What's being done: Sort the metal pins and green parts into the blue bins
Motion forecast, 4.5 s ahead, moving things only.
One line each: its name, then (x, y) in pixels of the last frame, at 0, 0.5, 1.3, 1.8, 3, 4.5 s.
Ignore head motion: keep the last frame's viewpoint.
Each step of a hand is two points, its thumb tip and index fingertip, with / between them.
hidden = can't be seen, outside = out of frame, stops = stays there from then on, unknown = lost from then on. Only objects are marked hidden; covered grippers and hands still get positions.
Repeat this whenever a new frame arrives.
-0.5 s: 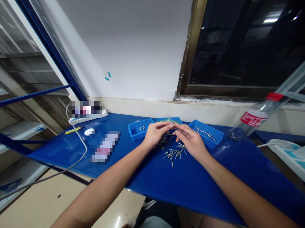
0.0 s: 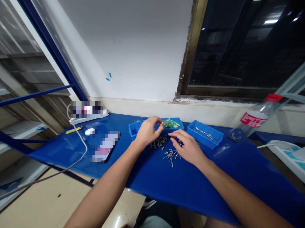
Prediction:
pile of metal pins: (172, 155) (172, 155) (171, 148) (176, 149) (166, 147) (166, 147)
small metal fitting: (163, 124) (150, 127) hidden hidden hidden hidden
left hand: (163, 125)/(164, 124) (147, 126)/(145, 128) (167, 134)/(171, 133) (166, 134)/(172, 133) (171, 132)/(171, 134) (175, 134)/(176, 132)
right hand: (173, 139)/(167, 136) (169, 146)/(165, 143) (170, 141)/(171, 138) (195, 153)/(182, 144) (173, 138)/(174, 139) (175, 135)/(174, 136)

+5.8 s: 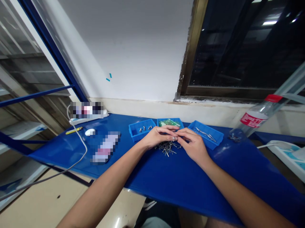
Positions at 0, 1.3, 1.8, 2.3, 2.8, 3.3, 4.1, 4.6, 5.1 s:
left hand: (176, 140)/(176, 137) (170, 127)/(171, 127) (171, 129)/(172, 129) (173, 130)/(175, 128) (173, 133)/(172, 131) (175, 133)/(172, 130) (174, 136)/(173, 125) (173, 134)/(172, 125) (175, 135)/(174, 134)
right hand: (177, 137)/(174, 136) (176, 142)/(173, 142) (176, 141)/(172, 142) (177, 135)/(176, 134) (174, 138)/(172, 133) (177, 136)/(174, 127) (177, 134)/(175, 133) (176, 135)/(175, 136) (174, 137)/(173, 136)

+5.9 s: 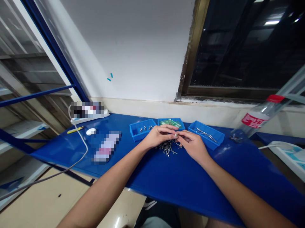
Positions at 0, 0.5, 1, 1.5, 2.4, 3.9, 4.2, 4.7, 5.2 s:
thin metal pin: hidden hidden hidden (178, 134) (175, 133) (176, 132) (177, 133) (178, 133) (187, 128)
left hand: (176, 138)/(178, 134) (175, 132)/(176, 127) (175, 131)/(175, 129) (175, 132)/(176, 130) (175, 134)/(173, 131) (176, 136)/(176, 133) (176, 138)/(177, 134) (176, 138)/(179, 133) (182, 154)/(188, 146)
right hand: (176, 136)/(174, 135) (184, 129)/(181, 132) (178, 142)/(172, 143) (179, 134)/(178, 133) (176, 137)/(174, 135) (175, 136)/(173, 133) (176, 137)/(174, 137) (177, 135)/(176, 134) (191, 126)/(188, 128)

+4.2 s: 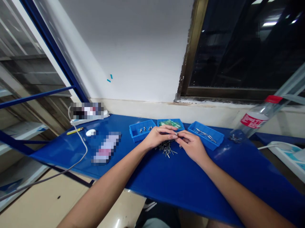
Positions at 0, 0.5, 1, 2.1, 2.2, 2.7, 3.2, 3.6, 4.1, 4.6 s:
thin metal pin: (176, 134) (177, 133) (187, 129) (184, 129) (184, 129) hidden hidden hidden hidden hidden
thin metal pin: hidden hidden hidden (179, 141) (179, 139) (175, 134) (178, 134) (175, 132) (175, 137) (176, 133)
left hand: (176, 139)/(177, 135) (176, 139)/(178, 133) (182, 154)/(188, 146) (173, 143)/(181, 144) (173, 141)/(180, 140) (172, 135)/(176, 133) (178, 135)/(180, 133) (176, 136)/(175, 130) (175, 142)/(175, 134) (177, 134)/(172, 126)
right hand: (176, 138)/(174, 137) (177, 136)/(176, 135) (191, 127)/(188, 129) (187, 128)/(184, 130) (186, 129)/(183, 131) (179, 136)/(177, 135) (179, 137)/(178, 135) (177, 136)/(175, 134) (177, 137)/(177, 139) (176, 136)/(175, 139)

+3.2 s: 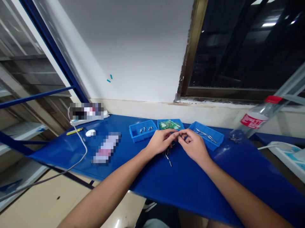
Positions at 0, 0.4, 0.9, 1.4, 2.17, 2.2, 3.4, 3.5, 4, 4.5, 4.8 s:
left hand: (178, 135)/(180, 134) (176, 137)/(175, 131) (174, 142)/(175, 134) (177, 134)/(172, 126) (178, 135)/(175, 126) (178, 134)/(174, 126) (173, 128)/(173, 127) (173, 129)/(173, 127) (174, 134)/(175, 131) (179, 136)/(178, 135) (176, 137)/(174, 133)
right hand: (179, 137)/(178, 136) (177, 137)/(175, 134) (177, 137)/(177, 139) (176, 136)/(175, 139) (177, 136)/(177, 136) (177, 136)/(176, 136) (179, 140)/(173, 141) (178, 140)/(172, 141) (180, 139)/(175, 139) (179, 135)/(177, 134) (177, 136)/(176, 135)

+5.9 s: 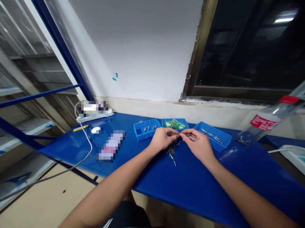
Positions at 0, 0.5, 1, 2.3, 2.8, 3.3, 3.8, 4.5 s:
thin metal pin: (180, 134) (180, 133) (181, 132) (182, 126) (180, 125) (181, 125) hidden hidden
left hand: (179, 137)/(180, 135) (179, 137)/(177, 131) (180, 135)/(178, 132) (156, 119)/(153, 119) (120, 112)/(108, 107) (118, 114)/(105, 109) (141, 96)/(139, 91) (181, 135)/(186, 132)
right hand: (182, 135)/(182, 133) (181, 135)/(184, 133) (182, 134)/(184, 131) (183, 133)/(184, 131) (181, 134)/(181, 131) (182, 133)/(182, 130) (171, 153)/(168, 142) (177, 143)/(174, 145)

